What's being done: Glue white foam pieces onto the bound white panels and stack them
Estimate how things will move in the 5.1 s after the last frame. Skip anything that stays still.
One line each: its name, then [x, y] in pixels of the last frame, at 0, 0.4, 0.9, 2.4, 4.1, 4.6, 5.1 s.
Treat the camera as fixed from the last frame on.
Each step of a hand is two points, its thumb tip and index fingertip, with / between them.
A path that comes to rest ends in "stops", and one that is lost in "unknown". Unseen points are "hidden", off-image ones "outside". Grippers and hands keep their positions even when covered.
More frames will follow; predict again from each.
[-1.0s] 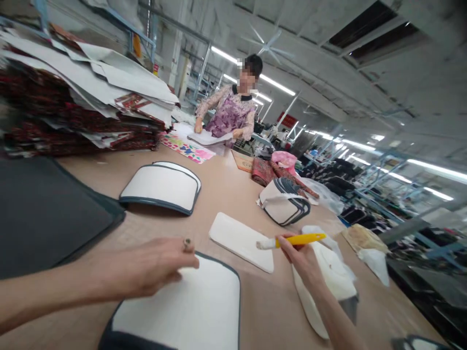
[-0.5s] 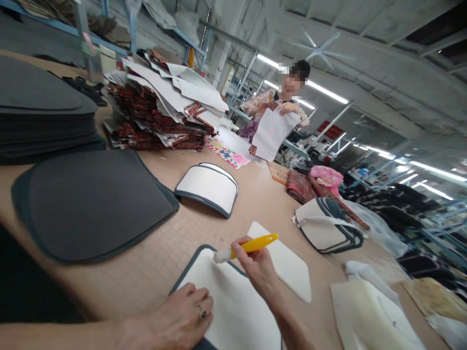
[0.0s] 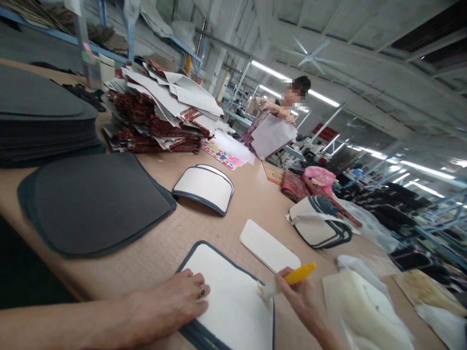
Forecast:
yellow-handled glue brush: [287, 280] [235, 281] [291, 339] [303, 271] [360, 316] hidden hidden
white foam piece: [270, 249] [270, 249] [270, 249] [274, 244] [279, 271] [236, 296] [229, 305]
left hand: [193, 310]/[198, 317] [178, 285]/[217, 258] [173, 283]/[217, 261] [250, 240]/[249, 236] [237, 220]/[238, 210] [182, 271]/[197, 259] [180, 275]/[195, 264]
right hand: [274, 274]/[277, 284] [218, 274]/[219, 287] [268, 335]/[275, 347] [291, 271]/[289, 264] [324, 290]/[338, 273] unknown

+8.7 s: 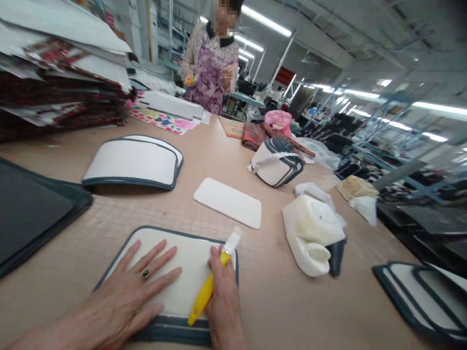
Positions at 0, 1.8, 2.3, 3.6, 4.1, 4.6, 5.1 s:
yellow-handled glue brush: [215, 278] hidden [171, 158] [205, 98] [260, 261] [253, 259] [396, 276]
white panel with dark binding: [133, 163] [133, 163] [134, 178] [106, 132] [174, 286] [167, 237] [167, 237]
left hand: [162, 300]/[183, 277] [129, 179]/[134, 154] [126, 170]/[126, 144] outside/[17, 64] [125, 242]/[150, 209] [157, 308]/[169, 287] [159, 283]/[187, 268]

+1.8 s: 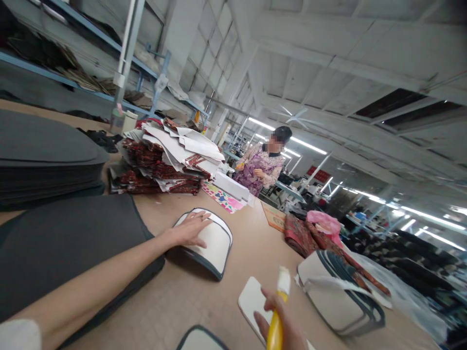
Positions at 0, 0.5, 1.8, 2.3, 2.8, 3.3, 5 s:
yellow-handled glue brush: hidden [237, 240] [316, 238] outside outside hidden outside
white panel with dark binding: [203, 242] [202, 246] [240, 233] outside outside stops
left hand: [203, 249]/[212, 227] [203, 239]/[211, 217] [223, 195]/[223, 195] [204, 339]/[221, 299] outside outside outside

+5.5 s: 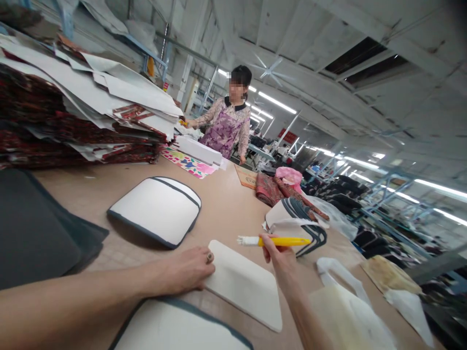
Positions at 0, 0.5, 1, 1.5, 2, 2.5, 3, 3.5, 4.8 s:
yellow-handled glue brush: [274, 241] [239, 235] [301, 270] [241, 261] [326, 302] [217, 327] outside outside [304, 317]
left hand: [204, 291]/[207, 278] [204, 279]/[203, 280] [203, 265]/[206, 275] [198, 261]/[222, 246] [204, 254]/[226, 248] outside outside outside [201, 270]/[198, 281]
right hand: [261, 235]/[260, 243] [229, 230]/[231, 237] [289, 264]/[291, 270] [229, 258]/[231, 267] [309, 293]/[306, 294] [188, 324]/[191, 329] [246, 345]/[249, 349] outside [290, 302]/[283, 291]

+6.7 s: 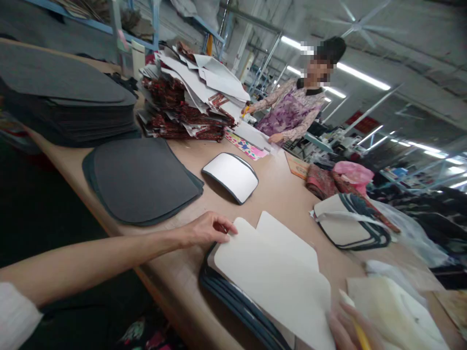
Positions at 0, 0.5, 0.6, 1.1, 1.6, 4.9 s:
white foam piece: [274, 282] [260, 275] [260, 274] [254, 272] [257, 270] [254, 266]
left hand: [229, 242]/[237, 236] [216, 247]/[229, 237] [217, 248]/[229, 238] [219, 246]/[228, 239] [222, 239]/[230, 235] [244, 270]/[249, 244]

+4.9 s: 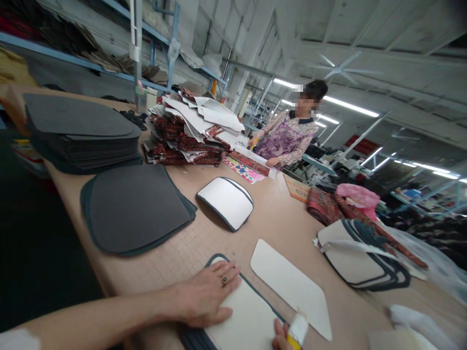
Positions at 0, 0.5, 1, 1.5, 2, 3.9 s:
yellow-handled glue brush: hidden hidden hidden outside [337, 271] [330, 289]
white panel with dark binding: [225, 202] [224, 206] [266, 252] [258, 341] [263, 295] [263, 295]
left hand: [232, 318]/[241, 282] [228, 202]/[231, 190] [268, 217]/[268, 216] [238, 282]/[259, 271] [261, 261]/[261, 264] [228, 340]/[248, 337]

